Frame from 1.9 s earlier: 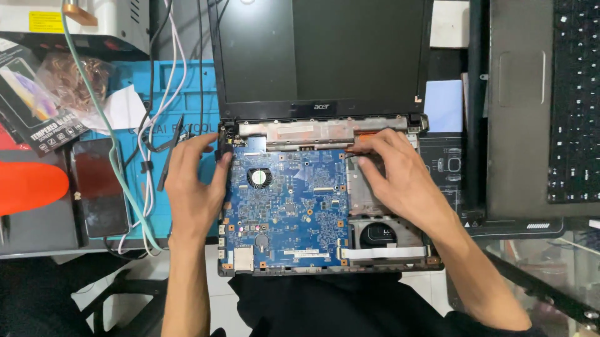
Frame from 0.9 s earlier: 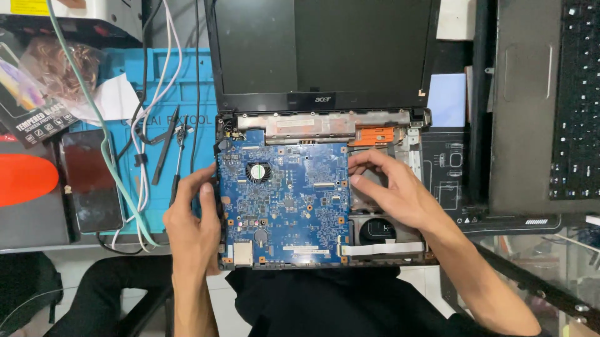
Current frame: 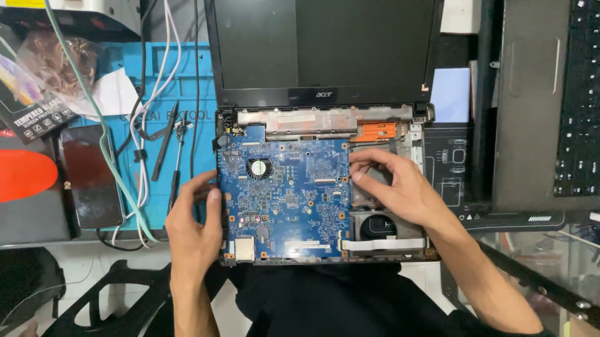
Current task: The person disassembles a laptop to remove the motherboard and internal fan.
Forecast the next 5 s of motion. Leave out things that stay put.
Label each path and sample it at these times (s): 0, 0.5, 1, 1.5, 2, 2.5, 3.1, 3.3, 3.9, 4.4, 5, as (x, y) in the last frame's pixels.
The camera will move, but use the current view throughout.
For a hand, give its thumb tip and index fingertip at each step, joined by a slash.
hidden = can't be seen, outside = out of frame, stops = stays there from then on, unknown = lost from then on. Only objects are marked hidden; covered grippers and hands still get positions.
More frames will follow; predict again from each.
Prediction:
white flat ribbon cable: (382, 244) (382, 244) (356, 244) (347, 242) (347, 242) (347, 242) (347, 242) (346, 242) (346, 240) (354, 243) (353, 243)
left hand: (215, 191)/(209, 173) (325, 266)/(322, 233) (322, 268)/(329, 240) (322, 266)/(327, 242) (320, 266)/(327, 241) (321, 267)/(327, 243) (315, 262)/(336, 245) (311, 261)/(336, 244) (310, 260)/(337, 242) (312, 260)/(337, 238) (321, 263)/(331, 241)
right hand: (355, 177)/(349, 162) (349, 221)/(357, 204) (355, 253)/(358, 238) (354, 244)/(354, 231) (356, 246)/(354, 230) (351, 248)/(359, 240) (349, 245)/(356, 239) (349, 244)/(356, 239) (350, 241)/(356, 238) (345, 250)/(350, 235) (345, 249)/(350, 238)

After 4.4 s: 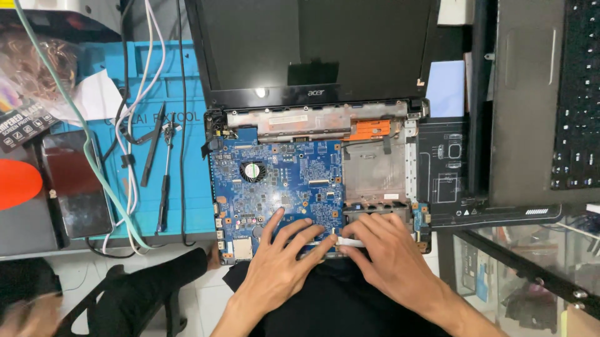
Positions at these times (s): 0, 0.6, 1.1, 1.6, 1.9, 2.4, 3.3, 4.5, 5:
white flat ribbon cable: (352, 242) (351, 243) (353, 243) (344, 240) (342, 239) (342, 239) (387, 247) stops
left hand: (309, 259)/(334, 237) (319, 262)/(328, 241) (317, 262)/(329, 242) (314, 261)/(329, 243) (311, 261)/(329, 243) (312, 260)/(328, 244) (297, 256)/(291, 226) (197, 185)/(197, 164) (169, 174)/(157, 157)
right hand: (342, 250)/(347, 234) (343, 248)/(347, 237) (346, 244)/(350, 241) (348, 244)/(351, 239) (346, 241)/(350, 238) (347, 242)/(349, 237) (407, 183)/(410, 173) (365, 164)/(358, 122) (357, 163)/(350, 128)

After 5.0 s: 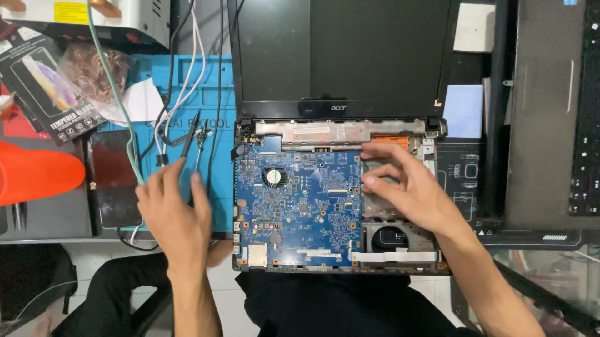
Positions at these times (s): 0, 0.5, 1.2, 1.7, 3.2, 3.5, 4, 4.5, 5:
black-handled precision screwdriver: (197, 173) (173, 183) (206, 171) (228, 160) (233, 152) (228, 154) (218, 157) (273, 200) (274, 207)
left hand: (199, 179)/(190, 163) (178, 184)/(166, 182) (179, 183)/(199, 166) (198, 175)/(206, 160) (186, 173)/(202, 151) (207, 170)/(204, 156) (199, 168)/(183, 164) (236, 229)/(237, 201) (252, 216)/(245, 206)
right hand: (369, 180)/(364, 148) (348, 194)/(348, 150) (352, 194)/(345, 154) (352, 192)/(345, 153) (351, 189)/(344, 152) (350, 190)/(343, 153) (353, 183)/(346, 151) (341, 196)/(336, 182) (337, 206)/(327, 189)

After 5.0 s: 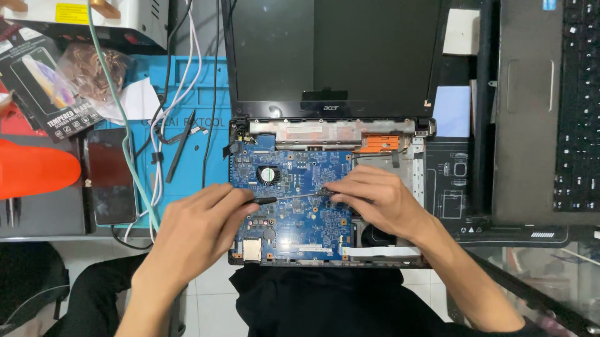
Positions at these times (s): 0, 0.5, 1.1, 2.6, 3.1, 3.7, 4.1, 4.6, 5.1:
blue laptop motherboard with fan: (292, 205) (297, 208) (296, 207) (299, 209) (300, 210) (300, 211) (300, 208) (302, 210) (305, 216)
black-handled precision screwdriver: (275, 199) (186, 197) (236, 227) (188, 194) stops
left hand: (253, 208)/(246, 198) (189, 217)/(184, 211) (226, 241)/(223, 238) (203, 215)/(197, 213) (233, 215)/(231, 210) stops
right hand: (337, 201)/(328, 185) (355, 180)/(361, 150) (351, 189)/(353, 159) (358, 186)/(354, 158) (358, 185)/(347, 158) (361, 189)/(347, 165) (353, 205)/(345, 159) (357, 202)/(347, 161) (362, 205)/(350, 162)

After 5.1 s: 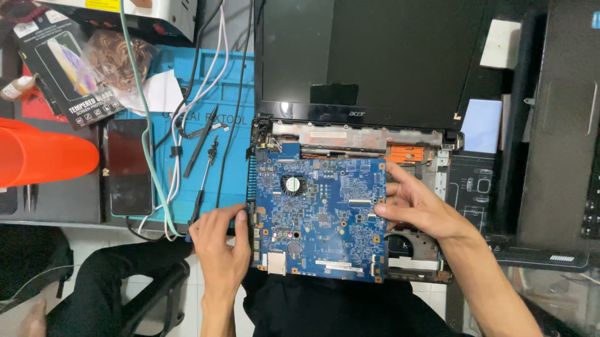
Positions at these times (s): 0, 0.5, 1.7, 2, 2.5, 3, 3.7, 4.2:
blue laptop motherboard with fan: (320, 217) (326, 214) (356, 172) (382, 166) (550, 141) outside outside outside
left hand: (243, 214)/(242, 208) (244, 220)/(243, 210) (270, 187)/(267, 178) (288, 178)/(282, 163) (460, 102)/(448, 87) outside outside (596, 91)/(590, 75)
right hand: (379, 209)/(367, 164) (392, 211)/(377, 166) (430, 209)/(438, 136) (456, 207)/(470, 130) (580, 226)/outside outside outside outside

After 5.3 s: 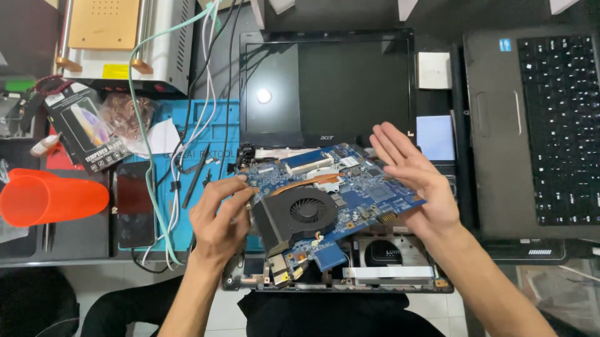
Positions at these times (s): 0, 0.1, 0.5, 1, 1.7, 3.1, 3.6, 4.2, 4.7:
blue laptop motherboard with fan: (328, 201) (324, 200) (325, 191) (322, 211) (319, 215) (319, 208) (320, 201) (318, 194) (318, 192)
black-handled precision screwdriver: (206, 185) (206, 185) (206, 185) (206, 185) (213, 208) (311, 211) (339, 200) hidden hidden
left hand: (243, 199)/(249, 190) (247, 196)/(252, 189) (261, 199)/(264, 192) (260, 204)/(266, 192) (205, 196)/(198, 189) (283, 235)/(306, 200) (324, 222)/(322, 211) (343, 210)/(345, 201) (337, 215)/(339, 206)
right hand: (395, 172)/(380, 129) (389, 178)/(376, 135) (381, 181)/(378, 150) (369, 191)/(372, 174) (367, 196)/(379, 188) (344, 205)/(344, 197) (346, 203)/(346, 193) (352, 205)/(349, 191) (351, 208)/(349, 194)

